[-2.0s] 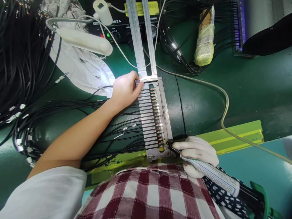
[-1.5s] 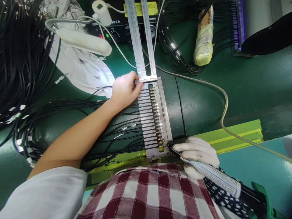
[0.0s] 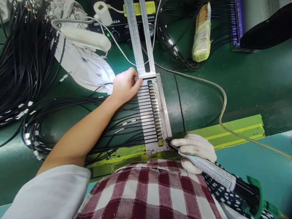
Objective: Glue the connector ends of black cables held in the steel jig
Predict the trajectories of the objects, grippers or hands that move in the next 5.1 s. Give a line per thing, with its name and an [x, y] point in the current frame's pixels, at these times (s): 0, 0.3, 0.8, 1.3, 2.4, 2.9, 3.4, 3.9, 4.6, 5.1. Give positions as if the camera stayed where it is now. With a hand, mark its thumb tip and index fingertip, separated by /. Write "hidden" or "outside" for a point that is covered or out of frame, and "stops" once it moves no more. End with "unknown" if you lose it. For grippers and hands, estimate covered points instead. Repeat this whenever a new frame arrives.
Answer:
glue dispensing syringe: [216, 173] [218, 175] [218, 176] [218, 176] [221, 179] [219, 181] [220, 183] [220, 183] stops
right hand: [181, 159]/[179, 153] [183, 161]/[179, 155] [183, 163]/[180, 155] [184, 162]/[180, 156] [184, 162]/[181, 156] [182, 163]/[180, 159] [185, 166]/[181, 161] [186, 168]/[181, 162] [183, 164]/[180, 160] [183, 163]/[181, 160]

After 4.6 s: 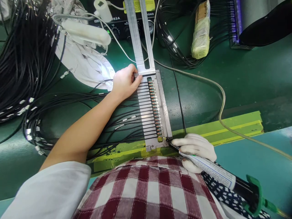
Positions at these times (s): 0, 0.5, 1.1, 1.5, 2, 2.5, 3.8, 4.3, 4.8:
glue dispensing syringe: [216, 172] [218, 174] [220, 177] [233, 184] outside outside outside hidden hidden
yellow taped syringe sleeve: [201, 31] [201, 31] [201, 31] [201, 31] [207, 31] [235, 34] [207, 76] [201, 52] [204, 44]
hinged steel jig: [154, 111] [154, 111] [154, 110] [153, 112] [156, 118] [156, 118] [156, 118] [156, 118] [148, 103]
left hand: [141, 76]/[138, 75] [140, 77]/[139, 75] [140, 77]/[137, 75] [140, 76]/[138, 75] [204, 69]/[199, 65] [212, 68]/[240, 28] [143, 113]/[143, 91] [135, 97]/[130, 81] [135, 96]/[130, 80]
right hand: [182, 158]/[179, 153] [182, 157]/[180, 154] [183, 161]/[180, 156] [187, 160]/[185, 157] outside outside [203, 50]/[199, 47] [157, 16]/[166, 25] outside

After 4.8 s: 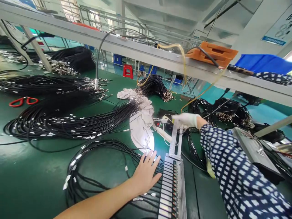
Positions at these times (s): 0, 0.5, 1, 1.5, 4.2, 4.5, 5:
hinged steel jig: [173, 190] [171, 198] [170, 206] [169, 205] hidden hidden outside
silver UV curing lamp: [256, 155] [256, 155] [256, 155] [256, 155] [253, 156] [250, 153] outside
left hand: [161, 174]/[161, 158] [160, 174]/[161, 158] [159, 172]/[159, 158] outside [189, 167]/[179, 168] stops

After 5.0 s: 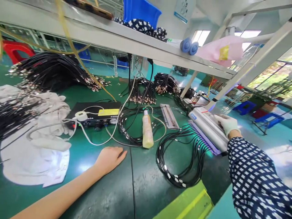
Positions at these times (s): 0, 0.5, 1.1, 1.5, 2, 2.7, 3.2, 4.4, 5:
silver UV curing lamp: [210, 128] [208, 131] [207, 130] [215, 131] [206, 129] [207, 130] hidden [216, 142] [216, 142]
hinged steel jig: [169, 116] [169, 116] [169, 116] [169, 116] [169, 116] [169, 116] [169, 116] [174, 127] hidden
looped black cable bundle: [131, 128] [131, 128] [131, 128] [131, 128] [131, 128] [131, 128] [131, 128] [120, 136] [93, 182]
left hand: [125, 151]/[118, 156] [125, 150]/[119, 157] [125, 151]/[119, 157] [125, 150]/[119, 156] [125, 150]/[119, 157] [125, 150]/[119, 156] [125, 150]/[119, 156] [125, 150]/[123, 152] [141, 167]/[144, 157]
right hand: [215, 115]/[216, 116] [215, 119]/[215, 120] [211, 119]/[213, 120] [193, 114]/[198, 109] [211, 119]/[211, 118] [214, 120]/[213, 120] unknown

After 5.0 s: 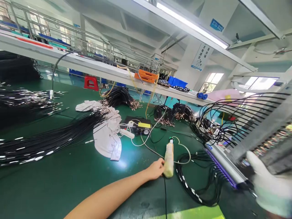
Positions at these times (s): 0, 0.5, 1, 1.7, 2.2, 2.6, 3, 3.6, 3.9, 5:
hinged steel jig: hidden hidden [143, 187] [142, 181] [139, 179] [138, 188] [139, 186] stops
looped black cable bundle: [147, 158] [139, 186] [114, 179] [74, 169] [74, 169] [74, 169] [74, 169] [70, 204] [83, 197] [64, 204]
left hand: [165, 169]/[167, 164] [109, 167]/[114, 171] unknown

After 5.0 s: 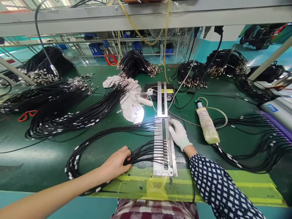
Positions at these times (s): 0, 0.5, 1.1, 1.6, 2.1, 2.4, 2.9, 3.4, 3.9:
hinged steel jig: [164, 147] [165, 146] [164, 147] [164, 147] [164, 148] [164, 151] [162, 136] stops
looped black cable bundle: [100, 157] [100, 154] [95, 138] [96, 132] [90, 141] [82, 150] [137, 164] [185, 84] [199, 61]
left hand: [130, 163]/[127, 161] [136, 145]/[132, 151] [129, 140]/[122, 147] [130, 129]/[131, 120] [123, 133]/[124, 133] [120, 136]/[121, 137] [170, 177]/[170, 161] [146, 132]/[147, 127] [145, 134]/[147, 127]
right hand: [170, 126]/[168, 122] [170, 127]/[169, 120] [170, 126]/[169, 121] [170, 126]/[169, 121] [170, 126]/[169, 121] [174, 126]/[173, 120] [174, 152]/[164, 181] unknown

